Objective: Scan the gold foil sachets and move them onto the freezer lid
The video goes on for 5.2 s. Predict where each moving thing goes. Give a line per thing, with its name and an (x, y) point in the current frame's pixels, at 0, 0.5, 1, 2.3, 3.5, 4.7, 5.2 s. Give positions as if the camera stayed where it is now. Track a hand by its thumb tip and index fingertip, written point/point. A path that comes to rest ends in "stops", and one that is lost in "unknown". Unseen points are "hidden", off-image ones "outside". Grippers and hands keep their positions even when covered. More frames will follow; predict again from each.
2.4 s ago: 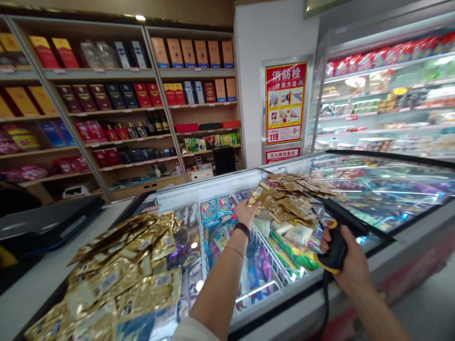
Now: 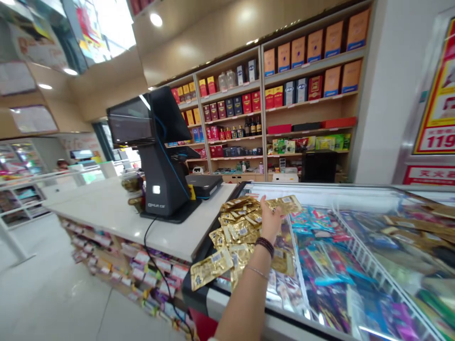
black and yellow barcode scanner: hidden hidden hidden outside (354, 260) hidden hidden
gold foil sachet: (284, 205) (240, 205) hidden hidden hidden hidden hidden
gold foil sachet: hidden hidden hidden (372, 229) (312, 216) (262, 207) (238, 214)
left hand: (282, 207)/(268, 195) (243, 219)/(238, 205) (290, 217)/(289, 206) (350, 225)/(350, 224) (302, 216)/(293, 216) (252, 209)/(254, 201) (234, 217)/(231, 210)

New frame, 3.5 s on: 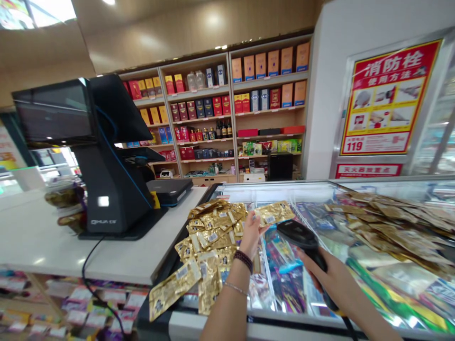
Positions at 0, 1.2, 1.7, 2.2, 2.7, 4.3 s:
black and yellow barcode scanner: (306, 248) hidden hidden outside outside (320, 246)
gold foil sachet: (274, 213) (231, 209) (207, 220) hidden hidden hidden
gold foil sachet: hidden hidden hidden hidden (408, 240) (278, 214)
left hand: (266, 214)/(259, 214) (222, 212)/(224, 204) (203, 223)/(200, 216) (288, 214)/(287, 208) (415, 242)/(403, 226) (273, 216)/(268, 218)

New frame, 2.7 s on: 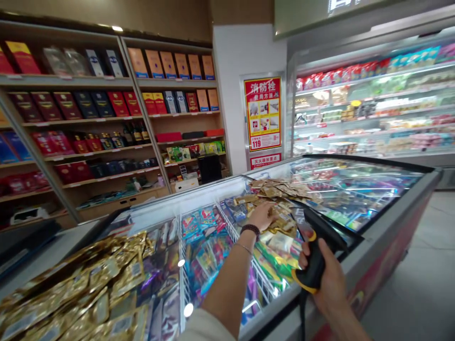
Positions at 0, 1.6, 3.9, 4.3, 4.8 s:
black and yellow barcode scanner: (318, 248) (205, 269) (312, 248) (319, 243) (320, 244)
gold foil sachet: (277, 215) (173, 239) hidden hidden hidden
left hand: (280, 216)/(274, 205) (163, 247)/(163, 249) (147, 245)/(148, 241) (257, 214)/(251, 210) (255, 213)/(251, 210)
right hand: (315, 237)/(308, 237) (189, 276)/(204, 286) (301, 229)/(303, 239) (314, 230)/(310, 234) (314, 231)/(311, 233)

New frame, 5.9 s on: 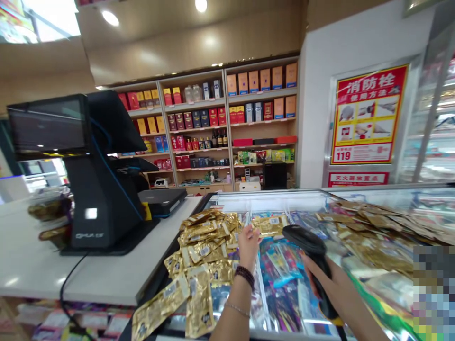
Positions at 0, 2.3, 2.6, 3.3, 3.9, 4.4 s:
black and yellow barcode scanner: (314, 256) hidden outside outside outside (326, 256)
gold foil sachet: (269, 225) (204, 227) hidden hidden hidden hidden
gold foil sachet: hidden hidden hidden (363, 245) (302, 237) (266, 225)
left hand: (264, 228)/(258, 230) (201, 230)/(194, 222) (256, 219)/(254, 213) (359, 250)/(349, 236) (286, 228)/(288, 226) (259, 223)/(253, 225)

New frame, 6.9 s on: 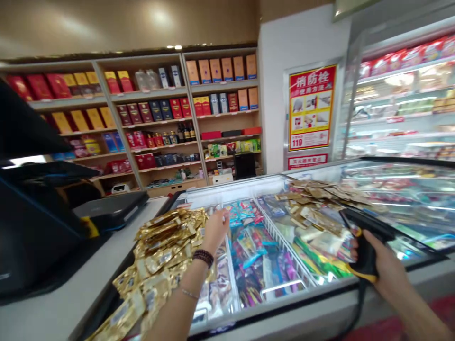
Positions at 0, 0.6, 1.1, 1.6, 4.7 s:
black and yellow barcode scanner: (368, 243) (373, 240) (373, 244) (290, 233) (380, 240)
gold foil sachet: hidden (311, 214) (274, 213) (238, 209) hidden
left hand: (225, 217)/(231, 214) (310, 214)/(307, 212) (265, 211)/(267, 211) (226, 211)/(229, 210) (295, 218)/(286, 209)
right hand: (355, 229)/(355, 236) (370, 227)/(365, 232) (363, 228)/(367, 235) (278, 232)/(284, 247) (374, 227)/(368, 232)

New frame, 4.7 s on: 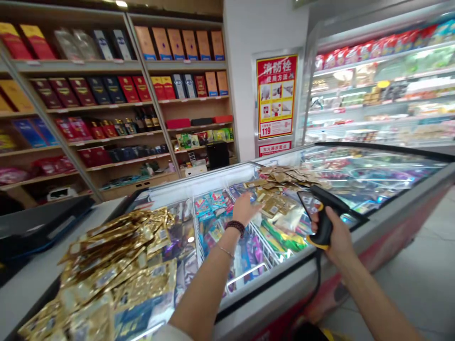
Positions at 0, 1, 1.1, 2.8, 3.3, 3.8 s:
black and yellow barcode scanner: (326, 216) (302, 217) (275, 216) hidden hidden (317, 222)
gold foil sachet: (267, 201) (196, 212) (186, 214) (151, 219) (101, 236) hidden
left hand: (260, 205)/(252, 197) (190, 209)/(193, 214) (178, 211)/(185, 215) (149, 219)/(146, 212) (85, 239)/(88, 236) (159, 202)/(160, 197)
right hand: (321, 206)/(317, 210) (288, 211)/(291, 212) (262, 213)/(270, 216) unknown

